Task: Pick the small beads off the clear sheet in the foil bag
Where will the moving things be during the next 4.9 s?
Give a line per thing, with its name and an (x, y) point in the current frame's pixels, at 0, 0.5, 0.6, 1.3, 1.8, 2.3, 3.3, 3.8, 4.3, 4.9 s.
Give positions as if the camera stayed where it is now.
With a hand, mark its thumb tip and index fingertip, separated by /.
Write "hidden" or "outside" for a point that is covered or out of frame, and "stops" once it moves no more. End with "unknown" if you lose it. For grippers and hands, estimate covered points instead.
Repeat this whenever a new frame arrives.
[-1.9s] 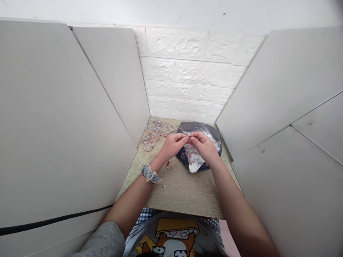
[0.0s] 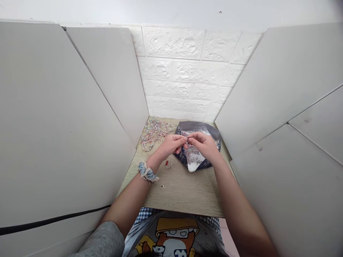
left hand: (189, 138)/(188, 147) (189, 139)/(189, 146) (189, 139)/(188, 146) (187, 139)/(189, 145) (188, 139)/(189, 144) (187, 139)/(189, 144) (187, 139)/(189, 144) (187, 139)/(189, 145) (188, 138)/(186, 146) (189, 137)/(181, 148)

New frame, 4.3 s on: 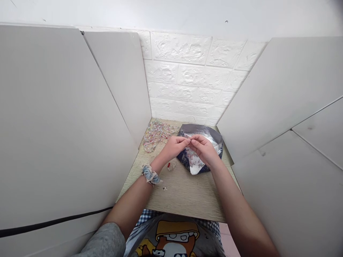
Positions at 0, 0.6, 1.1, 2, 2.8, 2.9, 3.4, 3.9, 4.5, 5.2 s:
left hand: (192, 141)/(190, 149) (194, 140)/(186, 150) (192, 140)/(190, 148) (189, 142)/(191, 148) (192, 140)/(185, 149) (192, 140)/(184, 149) (193, 139)/(187, 149) (191, 139)/(192, 142) (191, 139)/(190, 146) (190, 138)/(186, 148)

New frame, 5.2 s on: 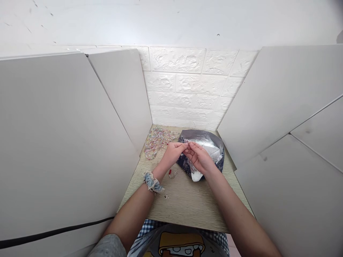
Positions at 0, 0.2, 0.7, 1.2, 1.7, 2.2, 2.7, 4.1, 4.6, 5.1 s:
left hand: (190, 144)/(186, 155) (189, 144)/(187, 154) (189, 144)/(190, 152) (189, 143)/(183, 154) (191, 143)/(181, 154) (193, 147)/(192, 152) (191, 145)/(193, 150) (187, 146)/(189, 151) (190, 145)/(192, 151) (190, 146)/(191, 151)
right hand: (190, 144)/(190, 145) (190, 144)/(190, 145) (190, 144)/(189, 145) (188, 145)/(188, 145) (189, 146)/(187, 147) (194, 143)/(191, 145) (198, 151)/(197, 149) (193, 146)/(192, 145) (192, 147)/(192, 146) (191, 148)/(191, 146)

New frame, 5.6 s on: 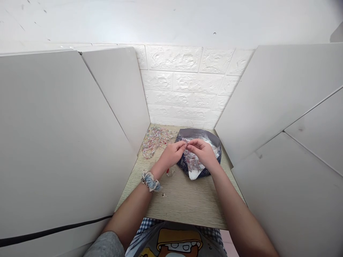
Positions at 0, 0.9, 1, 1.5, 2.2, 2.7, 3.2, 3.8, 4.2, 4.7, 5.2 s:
left hand: (187, 145)/(189, 150) (186, 145)/(189, 151) (187, 146)/(189, 151) (188, 145)/(189, 151) (188, 147)/(189, 153) (187, 147)/(183, 156) (186, 147)/(180, 155) (187, 143)/(184, 153) (186, 143)/(182, 152) stops

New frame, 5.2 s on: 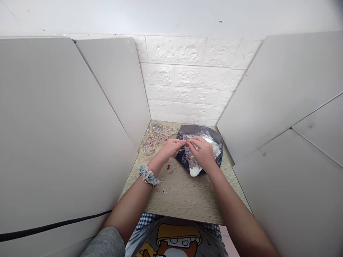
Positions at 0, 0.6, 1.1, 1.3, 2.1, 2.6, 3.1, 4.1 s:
thin clear strand with small beads: (186, 142) (186, 142) (185, 141) (186, 141) (187, 142) (187, 142) (181, 137) (188, 142)
left hand: (188, 141)/(180, 149) (187, 140)/(179, 149) (186, 139)/(181, 146) (186, 141)/(184, 146) (188, 139)/(188, 146) (186, 141)/(188, 146) (181, 134)/(182, 138) (188, 141)/(187, 147)
right hand: (189, 143)/(185, 144) (189, 144)/(184, 144) (189, 144)/(185, 142) (189, 144)/(185, 143) (189, 144)/(185, 145) (190, 144)/(187, 146) (190, 149)/(191, 148) (191, 144)/(189, 144)

